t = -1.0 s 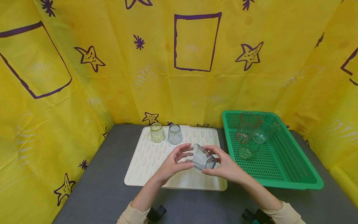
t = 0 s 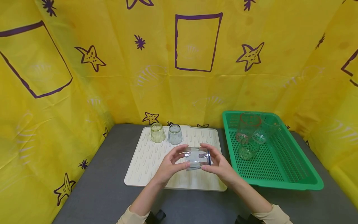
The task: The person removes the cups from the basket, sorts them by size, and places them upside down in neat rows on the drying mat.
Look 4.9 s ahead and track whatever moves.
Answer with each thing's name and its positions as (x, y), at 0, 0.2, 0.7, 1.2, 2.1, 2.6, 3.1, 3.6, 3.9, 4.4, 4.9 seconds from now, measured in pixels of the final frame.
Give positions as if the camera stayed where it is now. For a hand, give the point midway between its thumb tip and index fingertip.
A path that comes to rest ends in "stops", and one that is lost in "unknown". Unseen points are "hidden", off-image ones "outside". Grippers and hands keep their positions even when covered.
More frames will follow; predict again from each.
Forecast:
small blue glass: (197, 158) (196, 157) (195, 151) (196, 138) (194, 134) stops
left hand: (187, 156) (186, 154) (175, 157) (144, 157) (136, 162) unknown
right hand: (198, 157) (197, 157) (196, 150) (197, 137) (192, 132) (190, 133) (190, 132) (194, 130) (201, 127) (229, 128) (249, 134)

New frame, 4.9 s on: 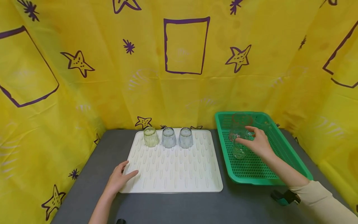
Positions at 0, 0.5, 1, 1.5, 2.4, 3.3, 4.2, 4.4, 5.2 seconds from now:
small green glass: (241, 149) (241, 149) (242, 148) (242, 148) (243, 141) (218, 146) (196, 160) (195, 162) (192, 161)
left hand: (129, 168) (130, 168) (130, 168) (130, 167) (151, 161) (176, 160) (190, 163) (191, 164) (186, 161)
right hand: (241, 133) (243, 141) (242, 146) (242, 146) (245, 135) (217, 141) (191, 160) (191, 162) (192, 163)

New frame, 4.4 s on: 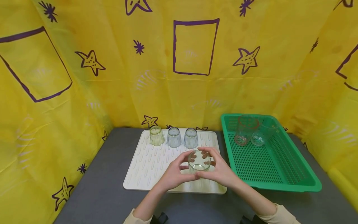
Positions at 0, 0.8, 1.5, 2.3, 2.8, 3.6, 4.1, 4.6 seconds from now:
small green glass: (199, 162) (196, 161) (197, 166) (198, 167) (197, 163) (199, 153) (207, 142) (208, 139)
left hand: (196, 164) (191, 161) (188, 163) (188, 165) (185, 162) (162, 159) (136, 159) (133, 164)
right hand: (195, 161) (197, 163) (196, 169) (197, 167) (195, 165) (199, 153) (207, 141) (206, 138)

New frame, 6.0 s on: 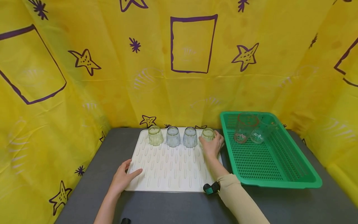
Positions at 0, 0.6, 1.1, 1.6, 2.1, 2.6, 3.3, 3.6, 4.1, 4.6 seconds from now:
right hand: (206, 134) (202, 132) (208, 128) (234, 123) (263, 113) (273, 114) (272, 120) (269, 120) (269, 120) (273, 119)

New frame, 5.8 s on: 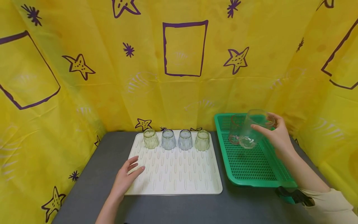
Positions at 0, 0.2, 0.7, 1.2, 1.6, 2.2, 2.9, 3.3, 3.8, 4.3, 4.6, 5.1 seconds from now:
tall clear glass: (253, 129) (246, 130) (225, 139) (206, 149) (198, 156) (194, 160) (191, 160) (193, 157) (193, 159) (195, 163) stops
left hand: (138, 163) (144, 162) (161, 162) (177, 159) (187, 157) (191, 159) (186, 157) (181, 154) (181, 156) (175, 156) (179, 163) (176, 164)
right hand: (261, 118) (253, 119) (227, 128) (207, 140) (198, 148) (193, 153) (195, 155) (194, 161) (195, 162) (197, 166) (196, 170) (197, 164)

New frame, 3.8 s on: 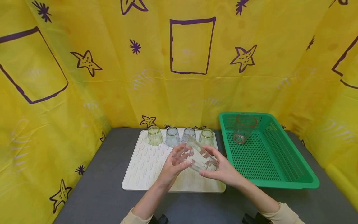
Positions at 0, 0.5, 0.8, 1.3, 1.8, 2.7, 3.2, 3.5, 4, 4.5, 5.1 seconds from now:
tall clear glass: (197, 157) (199, 161) (198, 165) (197, 163) (192, 159) (180, 158) (164, 156) (159, 154) (155, 153) stops
left hand: (186, 154) (180, 154) (184, 161) (181, 162) (175, 158) (160, 162) (135, 166) (132, 169) stops
right hand: (199, 160) (201, 164) (200, 168) (201, 162) (202, 157) (188, 149) (164, 147) (155, 146) (150, 146) (146, 146) (146, 147)

